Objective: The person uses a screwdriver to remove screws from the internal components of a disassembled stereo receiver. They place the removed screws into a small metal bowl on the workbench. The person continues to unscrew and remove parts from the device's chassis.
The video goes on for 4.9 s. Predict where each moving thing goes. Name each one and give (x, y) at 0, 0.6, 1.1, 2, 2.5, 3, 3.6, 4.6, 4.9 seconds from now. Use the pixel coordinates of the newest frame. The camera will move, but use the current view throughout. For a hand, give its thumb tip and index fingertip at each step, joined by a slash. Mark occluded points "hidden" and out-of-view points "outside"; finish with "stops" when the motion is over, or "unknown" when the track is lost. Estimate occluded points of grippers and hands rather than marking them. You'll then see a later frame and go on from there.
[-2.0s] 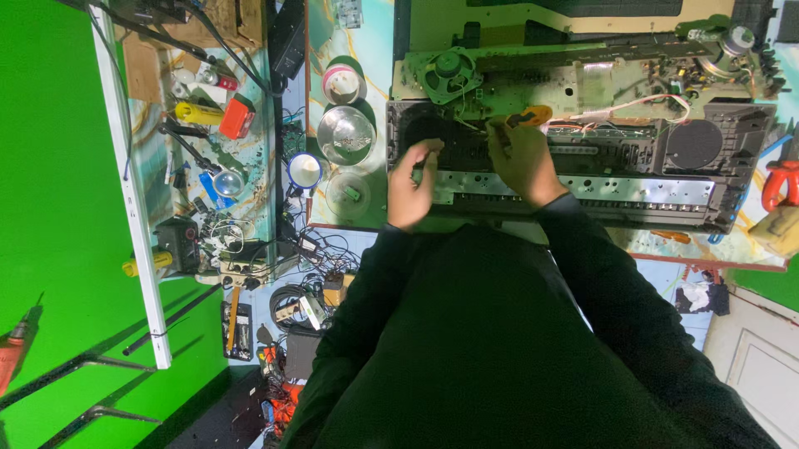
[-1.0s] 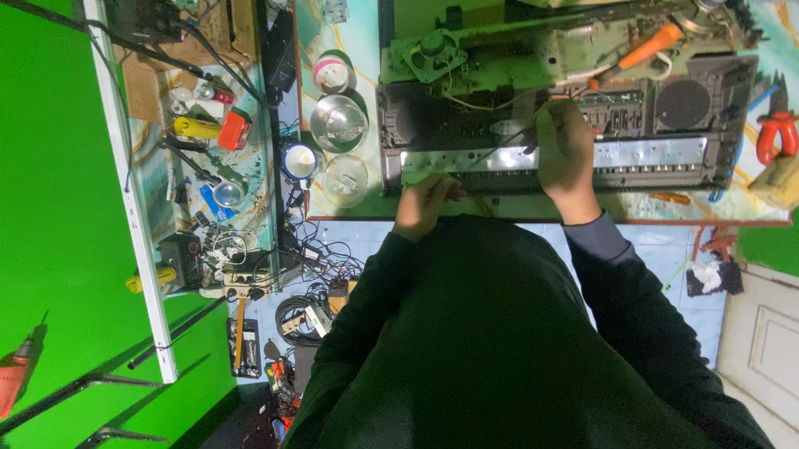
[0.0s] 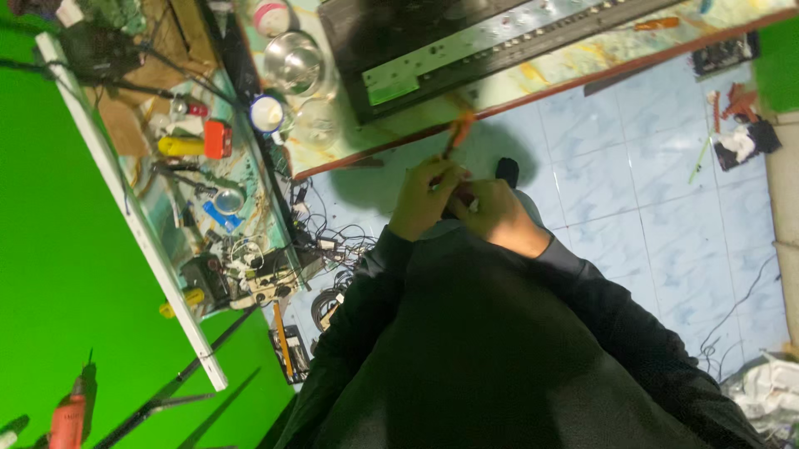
orange-handled long screwdriver: (456, 137) (569, 144) (601, 122) (602, 48) (617, 45) (585, 54) (579, 75) (653, 28) (640, 26)
left hand: (459, 168)/(464, 175) (605, 166)/(592, 182) (648, 130)/(643, 157) (684, 44)/(678, 49) (707, 24)/(706, 31) (689, 27)/(689, 33) (677, 49)/(681, 58) (631, 54)/(628, 31) (612, 52)/(604, 19)
right hand: (454, 202)/(453, 200) (634, 177)/(622, 170) (691, 134)/(678, 134) (725, 29)/(724, 19) (740, 13)/(738, 7) (704, 35)/(701, 29) (680, 49)/(677, 43) outside outside

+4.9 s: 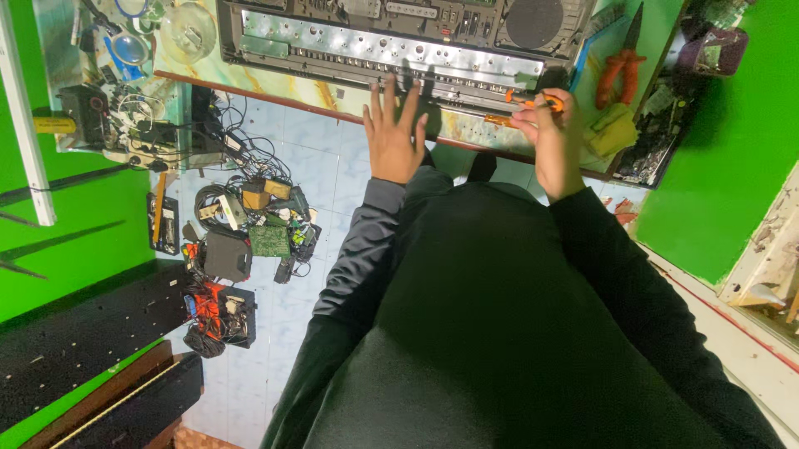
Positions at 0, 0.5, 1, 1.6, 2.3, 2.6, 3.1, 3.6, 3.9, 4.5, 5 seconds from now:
orange-handled long screwdriver: (518, 99) (501, 105) (540, 121) stops
left hand: (423, 117)/(418, 82) (405, 108)/(397, 70) (327, 71)/(327, 69) (319, 21)/(324, 10) outside outside outside outside outside outside outside
right hand: (543, 99)/(543, 92) (494, 96)/(519, 71) (426, 78)/(428, 74) (425, 40)/(426, 29) (461, 8)/outside (465, 11)/outside (463, 6)/outside (449, 10)/outside (462, 15)/(465, 1) (472, 8)/outside (468, 5)/(474, 1)

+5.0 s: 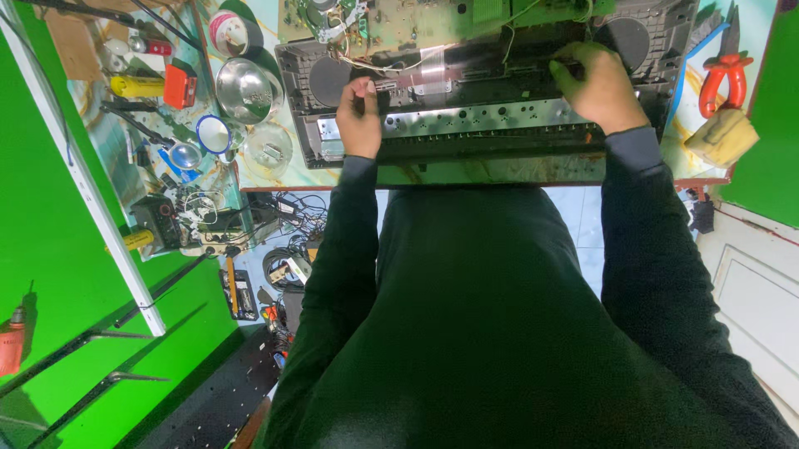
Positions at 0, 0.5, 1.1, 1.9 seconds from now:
left hand: (370, 85)/(369, 84) (374, 89)/(360, 75) (432, 96)/(427, 94) (427, 102)/(425, 100)
right hand: (555, 67)/(557, 59) (550, 69)/(551, 59) (546, 68)/(553, 53) (438, 110)/(444, 112)

